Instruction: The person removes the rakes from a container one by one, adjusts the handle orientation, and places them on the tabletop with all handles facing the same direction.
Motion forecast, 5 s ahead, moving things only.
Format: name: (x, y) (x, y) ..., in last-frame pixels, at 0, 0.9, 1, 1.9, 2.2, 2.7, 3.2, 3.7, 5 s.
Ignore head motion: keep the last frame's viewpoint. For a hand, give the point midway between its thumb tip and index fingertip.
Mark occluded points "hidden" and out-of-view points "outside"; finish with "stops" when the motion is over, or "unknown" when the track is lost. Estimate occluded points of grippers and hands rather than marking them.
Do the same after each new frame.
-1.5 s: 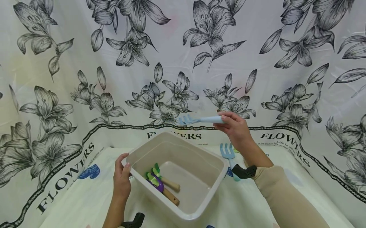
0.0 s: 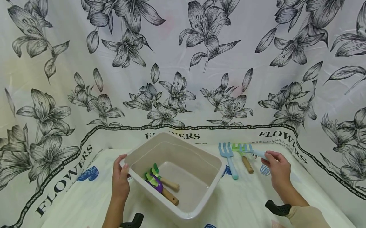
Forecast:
light blue plastic rake: (252, 151) (261, 156) (261, 156) (258, 157) stops
right hand: (263, 153) (273, 168) (272, 169) (268, 170) (269, 162) (253, 136) (224, 120) (194, 116) (151, 148)

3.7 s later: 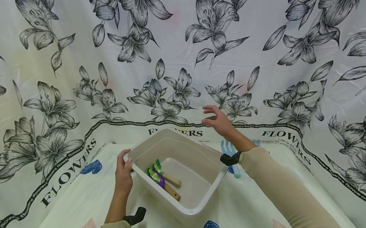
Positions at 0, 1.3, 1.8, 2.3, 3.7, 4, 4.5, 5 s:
dark green rake with pale wooden handle: (166, 176) (166, 176) (166, 176) (164, 174) (168, 154) (166, 146) (171, 133) (187, 130)
right hand: (199, 114) (154, 144) (156, 170) (158, 182) (163, 143) (165, 134) (177, 126) (196, 127)

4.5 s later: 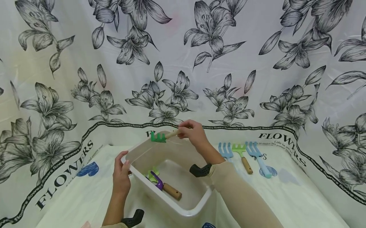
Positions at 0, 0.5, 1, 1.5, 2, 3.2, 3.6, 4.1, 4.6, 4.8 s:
dark green rake with pale wooden handle: (169, 135) (185, 132) (216, 132) (235, 139) (256, 145) (280, 160) (279, 160) (277, 159) (272, 155) (272, 155)
right hand: (175, 128) (194, 129) (223, 132) (241, 140) (257, 148) (286, 168) (284, 170) (283, 171) (271, 151) (261, 140)

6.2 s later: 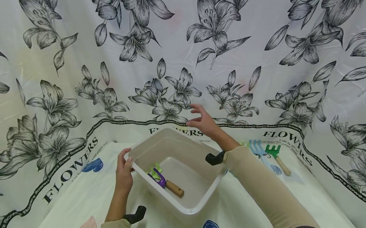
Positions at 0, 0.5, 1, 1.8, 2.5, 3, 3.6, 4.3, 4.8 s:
lime green rake with brown wooden handle: (166, 182) (166, 182) (166, 182) (166, 182) (170, 176) (169, 167) (170, 157) (168, 139) (189, 129)
right hand: (184, 114) (159, 127) (154, 150) (160, 184) (159, 184) (156, 171) (164, 149) (171, 130) (203, 125)

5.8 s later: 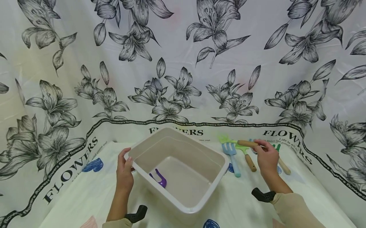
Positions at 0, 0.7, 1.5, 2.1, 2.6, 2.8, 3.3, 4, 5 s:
lime green rake with brown wooden handle: (238, 142) (268, 151) (298, 160) (303, 166) (300, 168) (298, 168) (297, 166) (292, 164) (292, 164)
right hand: (253, 143) (285, 152) (317, 163) (322, 177) (313, 185) (311, 184) (310, 181) (287, 156) (231, 135)

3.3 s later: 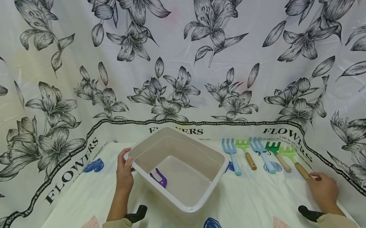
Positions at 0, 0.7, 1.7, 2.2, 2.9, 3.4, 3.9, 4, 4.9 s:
right hand: (310, 178) (287, 154) (230, 134) (207, 129) (167, 130) (147, 142) (149, 167) (150, 173) (155, 192)

